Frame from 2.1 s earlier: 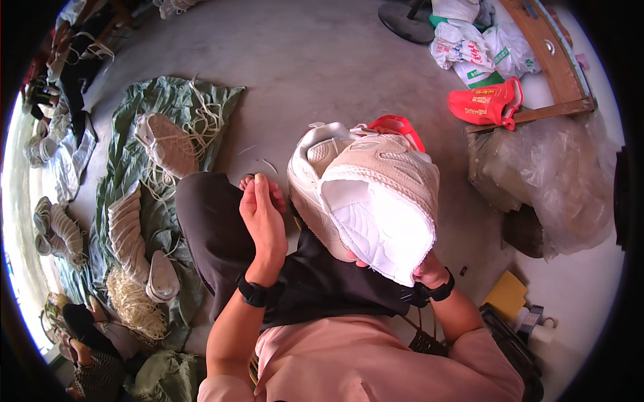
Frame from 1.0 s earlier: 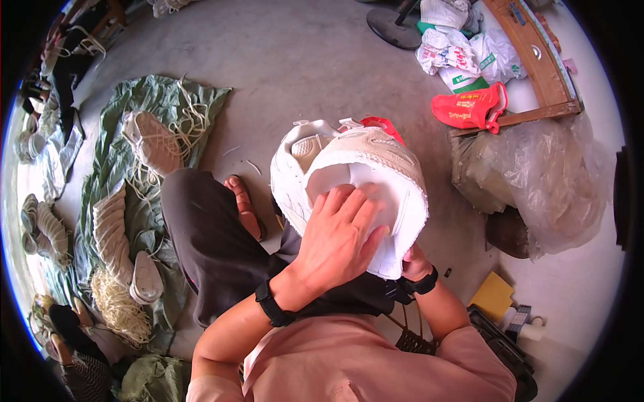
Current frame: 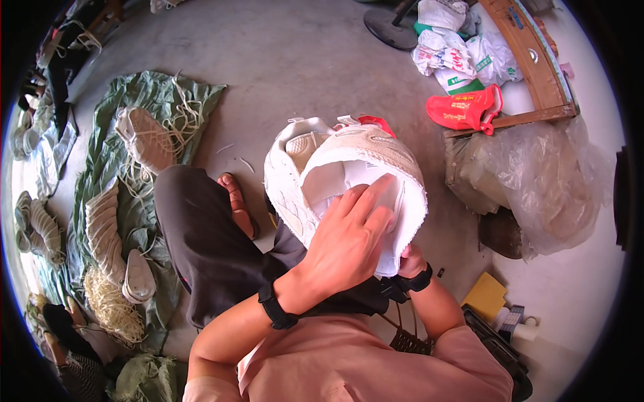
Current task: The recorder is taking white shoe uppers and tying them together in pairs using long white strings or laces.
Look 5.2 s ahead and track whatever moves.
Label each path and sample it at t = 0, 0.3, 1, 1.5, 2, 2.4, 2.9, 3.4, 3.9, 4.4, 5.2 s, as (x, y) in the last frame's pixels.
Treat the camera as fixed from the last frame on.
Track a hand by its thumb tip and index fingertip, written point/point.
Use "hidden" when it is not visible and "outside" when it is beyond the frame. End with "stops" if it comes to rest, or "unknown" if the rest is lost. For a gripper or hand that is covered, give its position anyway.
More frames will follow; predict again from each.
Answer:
left hand: (380, 230)/(391, 220) (373, 235)/(387, 228) (367, 237)/(383, 231) (370, 239)/(388, 234) (370, 235)/(388, 230) (371, 238)/(386, 235) (364, 255)/(378, 253) (355, 268)/(369, 261) (355, 266)/(369, 257) (351, 266)/(364, 259) (352, 259)/(369, 249)
right hand: (405, 249)/(370, 207) (403, 249)/(368, 209) (402, 248)/(367, 205) (403, 249)/(366, 207) (402, 249)/(366, 208) (405, 249)/(366, 213) (405, 250)/(367, 217) (403, 251)/(366, 222) (401, 251)/(366, 221) (400, 249)/(365, 217) (401, 247)/(367, 215)

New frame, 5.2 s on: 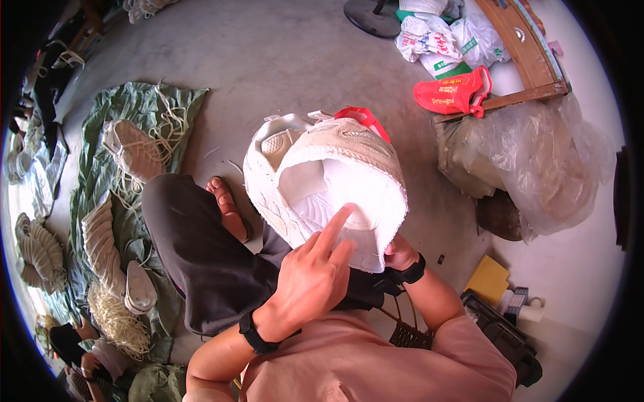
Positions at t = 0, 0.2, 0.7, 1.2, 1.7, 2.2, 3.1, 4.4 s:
stack of white shoe uppers: (343, 188) (342, 188) (344, 190) (344, 193) (348, 198) (337, 222) (189, 226) (151, 220)
stack of white shoe uppers: (264, 171) (264, 171) (264, 171) (264, 171) (264, 171) (264, 171) (305, 190) (292, 184)
left hand: (335, 261)/(351, 250) (336, 264)/(352, 254) (345, 271)/(363, 263) (346, 273)/(365, 267) (349, 274)/(369, 270) (393, 322)/(376, 278) (171, 294)/(167, 244) (129, 248)/(134, 222)
right hand: (386, 245)/(351, 212) (384, 244)/(350, 213) (390, 245)/(354, 216) (396, 244)/(353, 222) (404, 249)/(357, 218) (386, 299)/(344, 236) (385, 260)/(361, 200) (333, 240)/(347, 178)

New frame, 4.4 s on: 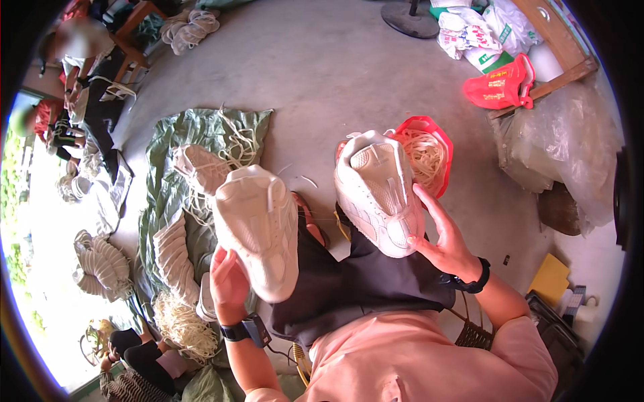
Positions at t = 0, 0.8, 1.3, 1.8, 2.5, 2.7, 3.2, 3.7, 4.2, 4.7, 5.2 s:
stack of white shoe uppers: (258, 229) (267, 222) (260, 227) (262, 226) (268, 226) (273, 224) (266, 221) (257, 218) stops
left hand: (235, 253)/(238, 232) (256, 237)/(226, 214) (272, 255)/(223, 223) (262, 239)/(209, 207) (268, 210)/(236, 180) (277, 209)/(244, 178) (287, 215)/(249, 180) (376, 208)/(373, 169) (370, 179)/(368, 153) (373, 179)/(372, 157) (378, 183)/(360, 153)
right hand: (413, 237)/(422, 187) (412, 238)/(426, 183) (407, 236)/(425, 176) (406, 229)/(425, 170) (394, 228)/(424, 167) unknown

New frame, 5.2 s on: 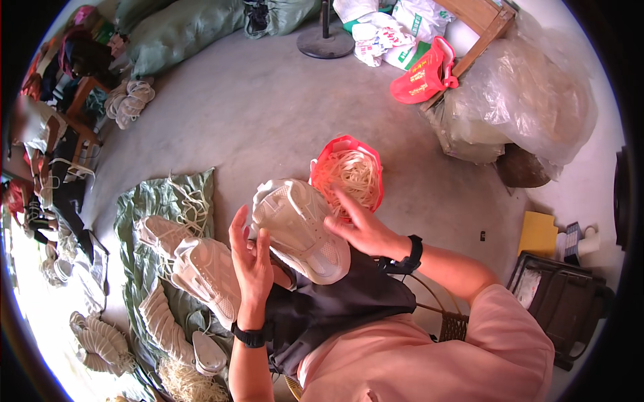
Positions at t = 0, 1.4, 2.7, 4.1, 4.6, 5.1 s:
long white laces: hidden hidden hidden (353, 158) (367, 143) (418, 110)
left hand: (267, 229)/(249, 207) (275, 249)/(269, 235) (274, 253)/(271, 240) (270, 246)/(271, 238) (266, 256)/(265, 246) (267, 266)/(269, 256)
right hand: (332, 221)/(338, 183) (362, 179)/(363, 181) (359, 176)/(362, 175) (361, 153)/(362, 151) (379, 132)/(378, 140) (466, 66)/(452, 75)

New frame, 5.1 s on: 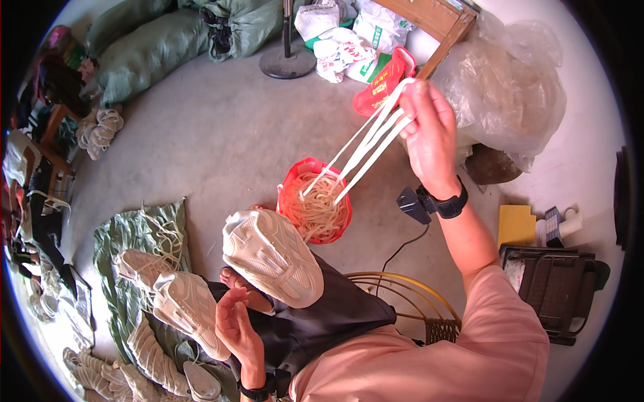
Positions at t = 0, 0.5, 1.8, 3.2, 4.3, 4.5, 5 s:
long white laces: (372, 136) (373, 152) (348, 205) (355, 190) (245, 264) (205, 207) (186, 244)
left hand: (241, 300)/(242, 291) (274, 289)/(275, 273) (364, 195)/(369, 207) (191, 261)/(260, 209) (50, 293)/(57, 249) (35, 288)/(36, 244) unknown
right hand: (421, 83)/(406, 94) (427, 104)/(391, 101) (329, 214)/(319, 199) (422, 97)/(411, 79) (390, 114)/(382, 131) (381, 129)/(376, 136) (368, 180)/(360, 178)

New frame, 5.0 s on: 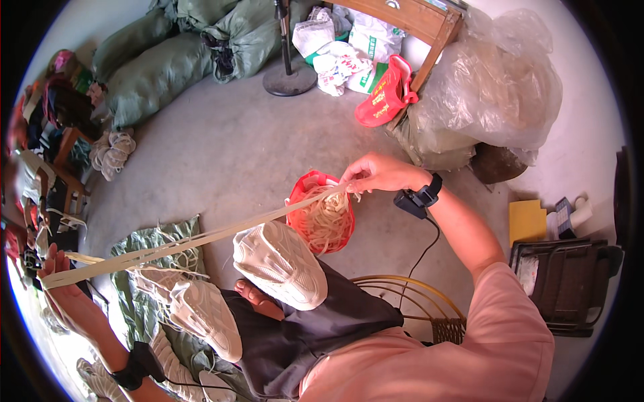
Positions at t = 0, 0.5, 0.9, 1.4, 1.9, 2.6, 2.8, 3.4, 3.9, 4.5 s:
long white laces: (196, 241) (199, 245) (207, 276) (241, 292) (274, 298) (256, 282) (256, 281) (243, 287) (182, 293) (135, 370)
left hand: (44, 275)/(50, 251) (44, 289)/(49, 274) (58, 324)/(62, 315) (193, 339)/(189, 308) (262, 303)/(264, 308) (197, 308)/(205, 326) (194, 306)/(202, 324) (194, 311)/(194, 321) (101, 337)/(112, 350) unknown
right hand: (352, 185)/(347, 185) (354, 189)/(357, 195) (347, 206)/(350, 207) (318, 267)/(323, 265) (309, 278)/(320, 276) (325, 238)/(335, 242) (326, 236)/(337, 241) (327, 251)/(327, 253) (349, 172)/(346, 183) (341, 303)/(328, 289)

